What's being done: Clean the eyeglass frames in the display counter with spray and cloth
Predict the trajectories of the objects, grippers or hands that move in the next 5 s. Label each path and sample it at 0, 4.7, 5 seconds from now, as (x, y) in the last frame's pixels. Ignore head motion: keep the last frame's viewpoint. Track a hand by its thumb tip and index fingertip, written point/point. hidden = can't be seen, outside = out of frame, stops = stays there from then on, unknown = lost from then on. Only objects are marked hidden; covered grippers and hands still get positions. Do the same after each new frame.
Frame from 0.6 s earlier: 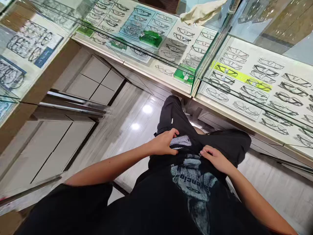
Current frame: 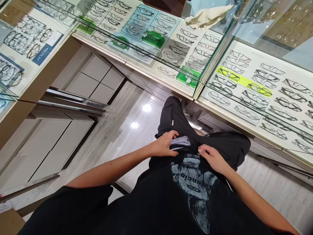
small white spray bottle: (240, 9) (242, 2) (224, 9)
wooden-backed counter mirror: (167, 7) outside outside
left hand: (178, 154)/(179, 137) outside outside
right hand: (199, 149)/(200, 155) outside (216, 1)/(217, 8)

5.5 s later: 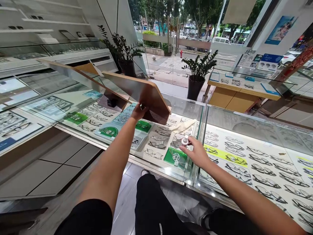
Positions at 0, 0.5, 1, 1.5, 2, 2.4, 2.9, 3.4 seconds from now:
wooden-backed counter mirror: (143, 97) (145, 99) (151, 97) (203, 59) outside outside outside outside
left hand: (148, 108)/(146, 104) (149, 108)/(146, 105) (150, 103)/(147, 101) (187, 90)/(186, 85) (283, 128)/(282, 124) outside outside outside
right hand: (181, 147)/(182, 140) (167, 112)/(168, 113) (166, 106)/(168, 112) (221, 91)/(216, 97) outside outside outside outside

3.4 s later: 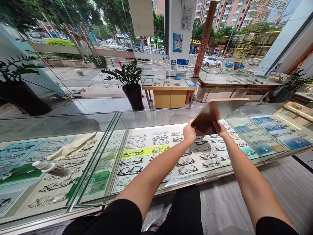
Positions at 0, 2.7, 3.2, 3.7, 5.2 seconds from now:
small white spray bottle: (53, 169) (66, 167) (73, 168) (87, 159) (94, 160)
right hand: (213, 121)/(212, 122) (56, 173)/(52, 169) (57, 174)/(59, 172) (63, 167)/(78, 166) (67, 163)/(84, 162)

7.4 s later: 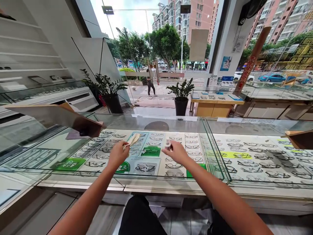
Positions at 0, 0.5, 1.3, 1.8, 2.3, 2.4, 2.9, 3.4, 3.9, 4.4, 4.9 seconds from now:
small white spray bottle: (168, 144) (141, 146) stops
cream cleaning cloth: (132, 140) (133, 140) (130, 146) stops
hinged glass display case door: (169, 187) (169, 187) (169, 186) (168, 193) (165, 198) (166, 196) (163, 205) (156, 209) stops
thin-rimmed eyeglasses with white tag: (198, 170) (198, 170) (198, 170) (198, 170) (198, 170) (198, 170) (198, 170) (198, 169) (188, 196) (199, 163) (199, 164)
left hand: (129, 146)/(128, 145) (128, 145)/(129, 144) (158, 193)/(156, 196) (161, 200)/(159, 202) (150, 183)/(153, 171) (151, 183)/(153, 169) (146, 198)/(151, 175) (141, 206)/(149, 181) stops
right hand: (162, 150)/(168, 151) (135, 152)/(142, 152) (210, 176)/(210, 176) (244, 203)/(241, 203) (221, 192)/(219, 199) (221, 193)/(220, 201) (202, 187)/(200, 183) (196, 175)/(199, 175) (189, 207)/(190, 198) (192, 175)/(196, 170) (194, 176)/(197, 170)

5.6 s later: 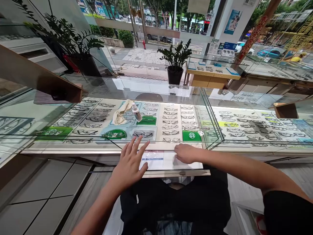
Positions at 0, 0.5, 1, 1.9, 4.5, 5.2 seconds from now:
thin-rimmed eyeglasses: (189, 125) (189, 126) (190, 128) (197, 111) hidden hidden

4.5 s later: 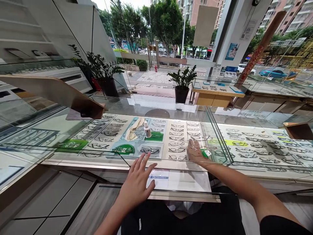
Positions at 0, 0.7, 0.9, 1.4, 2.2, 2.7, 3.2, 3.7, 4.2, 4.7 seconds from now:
hinged glass display case door: (165, 181) (164, 180) (164, 180) (164, 182) (160, 182) (155, 177) (160, 180) (162, 186) (162, 185) (164, 185)
thin-rimmed eyeglasses: hidden (195, 135) (200, 128) (199, 130) hidden hidden hidden hidden hidden hidden
thin dark-rimmed eyeglasses: (194, 133) (194, 133) (194, 133) (194, 133) (194, 133) (194, 133) (185, 147) (168, 174) (197, 122) (201, 125)
left hand: (152, 178)/(157, 166) (152, 178)/(157, 165) (153, 178)/(157, 165) (153, 178)/(157, 166) (156, 183)/(157, 167) (154, 184)/(156, 167) (154, 185)/(156, 169) (154, 184)/(156, 170) (152, 183)/(156, 171) (151, 183)/(156, 170)

